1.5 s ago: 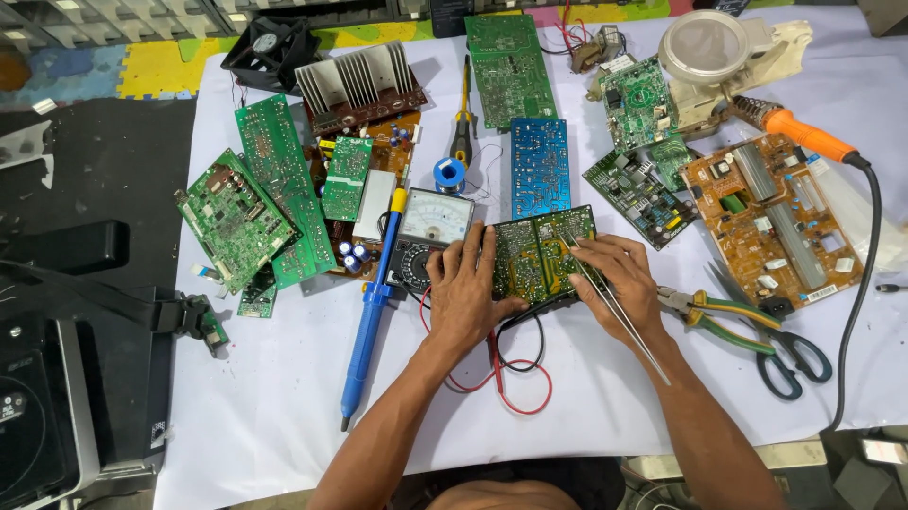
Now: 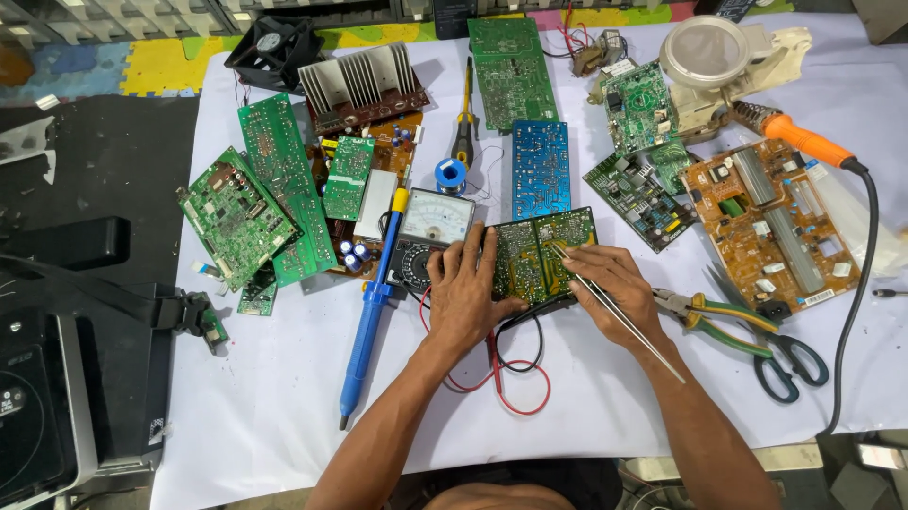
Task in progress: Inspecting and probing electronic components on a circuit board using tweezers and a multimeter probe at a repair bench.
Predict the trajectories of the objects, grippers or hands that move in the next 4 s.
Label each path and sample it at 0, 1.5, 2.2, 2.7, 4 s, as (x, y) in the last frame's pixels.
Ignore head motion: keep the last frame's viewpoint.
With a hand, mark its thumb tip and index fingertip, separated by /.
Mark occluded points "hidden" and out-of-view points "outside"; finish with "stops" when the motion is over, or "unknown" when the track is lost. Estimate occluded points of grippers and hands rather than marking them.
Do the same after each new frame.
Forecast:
long metal tweezers: (619, 315) (628, 303) (631, 304) (610, 297) (622, 300)

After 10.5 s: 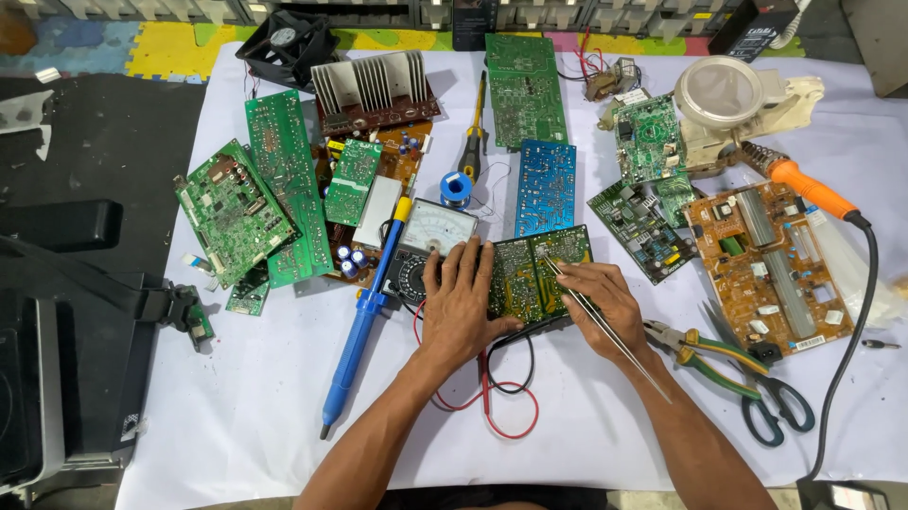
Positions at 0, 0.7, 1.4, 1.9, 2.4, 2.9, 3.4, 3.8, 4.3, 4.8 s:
long metal tweezers: (607, 330) (583, 338) (573, 348) (573, 345) (576, 343) (579, 341) (576, 342) (567, 334) (564, 333) (564, 344)
right hand: (563, 290)/(557, 274) (538, 303)/(533, 286) (524, 319)/(520, 297) (526, 321)/(522, 294) (529, 321)/(523, 297) (538, 312)/(531, 292) (533, 318)/(527, 293) (530, 317)/(525, 292) (532, 315)/(527, 291) (524, 319)/(521, 293)

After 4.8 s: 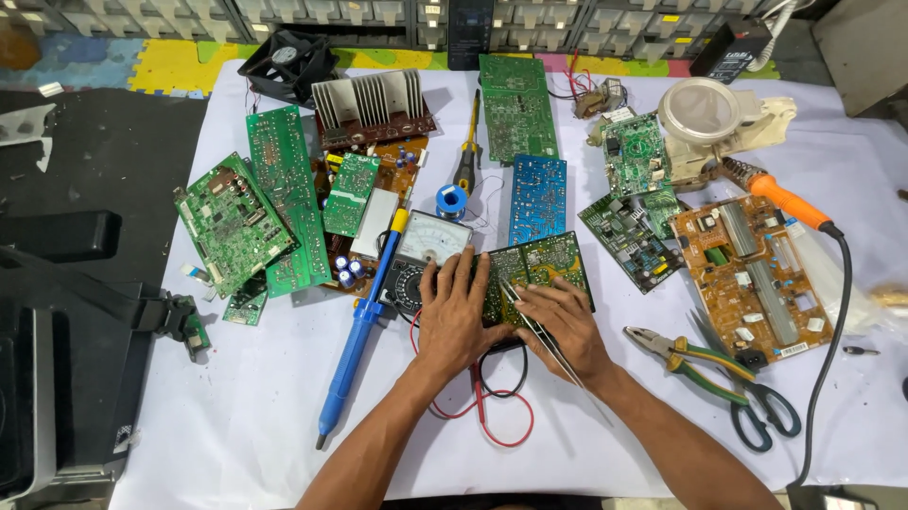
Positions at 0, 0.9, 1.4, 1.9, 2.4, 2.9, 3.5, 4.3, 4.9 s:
left hand: (512, 330)/(486, 255) (516, 334)/(485, 255) (515, 334)/(486, 256) (513, 333)/(486, 254) (511, 332)/(480, 251) (510, 334)/(476, 251) (510, 331)/(464, 245) (514, 332)/(471, 245) (514, 331)/(473, 246)

